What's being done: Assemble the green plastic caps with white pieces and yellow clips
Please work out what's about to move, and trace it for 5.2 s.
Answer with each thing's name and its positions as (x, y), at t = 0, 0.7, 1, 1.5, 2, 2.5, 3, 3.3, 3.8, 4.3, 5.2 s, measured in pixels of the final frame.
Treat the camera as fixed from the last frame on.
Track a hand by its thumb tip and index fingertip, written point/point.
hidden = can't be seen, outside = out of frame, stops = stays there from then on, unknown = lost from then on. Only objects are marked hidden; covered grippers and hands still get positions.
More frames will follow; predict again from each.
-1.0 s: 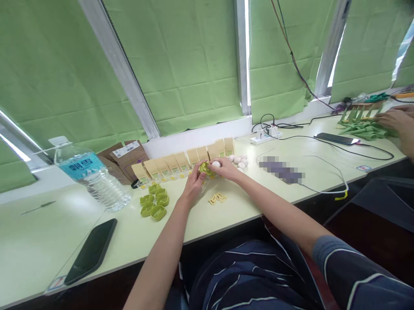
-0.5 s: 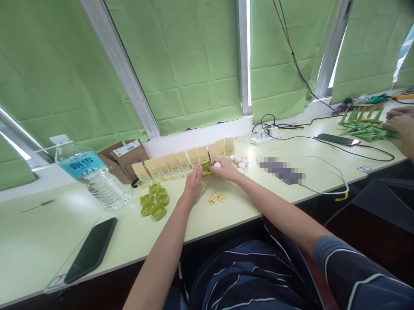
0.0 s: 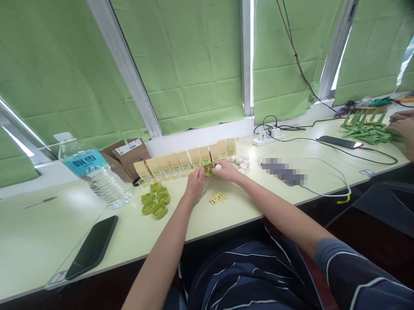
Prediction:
white round piece: (218, 167) (217, 169) (216, 169) (215, 170) (217, 169) (219, 165) (219, 164) (217, 156) (210, 161) stops
left hand: (204, 168)/(204, 177) (208, 173)/(207, 176) (206, 171)/(208, 176) (206, 171)/(204, 177) (207, 172)/(205, 177) (206, 170)/(205, 162) (212, 174)/(207, 164) (211, 173)/(205, 164) (211, 171)/(204, 162) (208, 171)/(203, 160) (208, 171)/(203, 160)
right hand: (211, 170)/(213, 173) (210, 170)/(212, 176) (209, 170)/(213, 175) (209, 172)/(212, 176) (209, 170)/(212, 176) (211, 164)/(217, 171) (214, 159)/(214, 160) (215, 157)/(215, 153) (210, 160)/(208, 157) (211, 158)/(209, 159) (208, 165)/(208, 160)

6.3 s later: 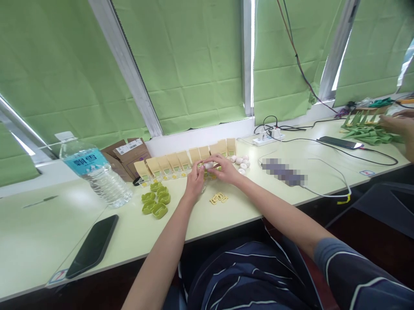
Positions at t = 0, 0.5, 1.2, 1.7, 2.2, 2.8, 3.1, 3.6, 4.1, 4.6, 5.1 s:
left hand: (204, 166)/(205, 163) (201, 166)/(205, 171) (201, 167)/(204, 173) (200, 165)/(206, 170) (201, 166)/(205, 171) (203, 167)/(207, 170) (203, 167)/(206, 169) (201, 165)/(206, 168) (202, 165)/(206, 168) (207, 166)/(208, 167) (198, 163)/(201, 168)

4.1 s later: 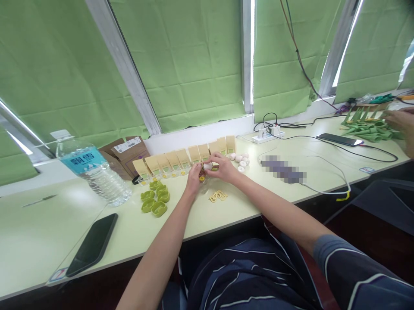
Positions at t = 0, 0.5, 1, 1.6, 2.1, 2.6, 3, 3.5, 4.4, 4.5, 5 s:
green plastic cap with yellow clip: (208, 170) (204, 170) (202, 171) (200, 172) (198, 170) (199, 166) (198, 163) (199, 163) (202, 161) stops
white round piece: (207, 166) (206, 164) (200, 164) (195, 162) (190, 162) (197, 163) (202, 163) (203, 163) (206, 164) stops
left hand: (201, 163)/(205, 166) (206, 164)/(206, 165) (197, 161)/(200, 166) (192, 160)/(195, 165) (184, 160)/(188, 163) (195, 160)/(188, 160) (198, 162)/(191, 162) (196, 162)/(192, 163) (199, 163)/(195, 159) stops
right hand: (207, 170)/(203, 165) (206, 168)/(203, 163) (206, 167)/(204, 158) (201, 183)/(203, 174) (203, 174)/(199, 165) (207, 164)/(200, 161) (208, 162)/(202, 158) (205, 168)/(204, 156) stops

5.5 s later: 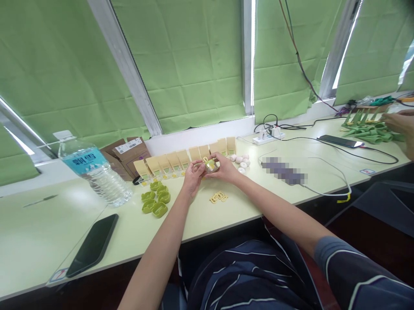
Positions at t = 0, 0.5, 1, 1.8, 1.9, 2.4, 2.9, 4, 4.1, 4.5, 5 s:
green plastic cap with yellow clip: (210, 164) (212, 166) (211, 166) (210, 166) (209, 166) (192, 166) (192, 171) (198, 173) stops
left hand: (205, 164)/(202, 162) (213, 171)/(208, 163) (215, 173)/(209, 162) (213, 172)/(208, 163) (213, 171)/(208, 162) (202, 164)/(193, 160) (196, 173)/(190, 166) (201, 179)/(195, 176) (201, 178)/(196, 175) (198, 171)/(196, 170) (192, 167)/(191, 166)
right hand: (205, 177)/(209, 161) (209, 173)/(214, 164) (210, 172)/(214, 163) (209, 173)/(210, 163) (209, 172)/(209, 162) (210, 175)/(208, 161) (217, 176)/(211, 165) (219, 170)/(212, 161) (217, 170)/(210, 165) (213, 199)/(213, 193) (216, 200)/(213, 195)

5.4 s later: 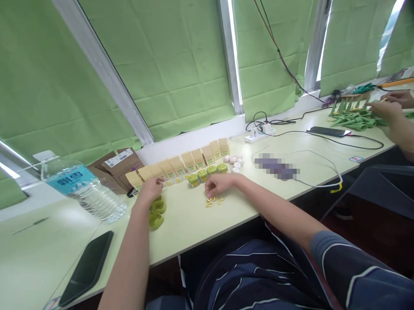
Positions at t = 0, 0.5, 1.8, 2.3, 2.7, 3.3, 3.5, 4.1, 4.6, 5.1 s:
green plastic cap: (156, 199) (159, 197) (199, 175) (199, 175) (199, 174) (200, 172) stops
small yellow clip: (209, 200) (207, 189) (202, 171) stops
left hand: (162, 185)/(165, 183) (157, 196)/(159, 193) (204, 172)/(203, 172) (202, 173)/(203, 167) (200, 170)/(202, 164) (198, 168)/(200, 166) (198, 168)/(200, 165) (200, 168)/(202, 166) (202, 169)/(202, 166) (204, 171)/(203, 166)
right hand: (209, 199)/(210, 197) (208, 197)/(211, 194) (202, 171)/(207, 171) (201, 171)/(203, 171) (202, 170)/(202, 170) (203, 170)/(202, 166) (203, 170)/(203, 167) (204, 172)/(204, 170) stops

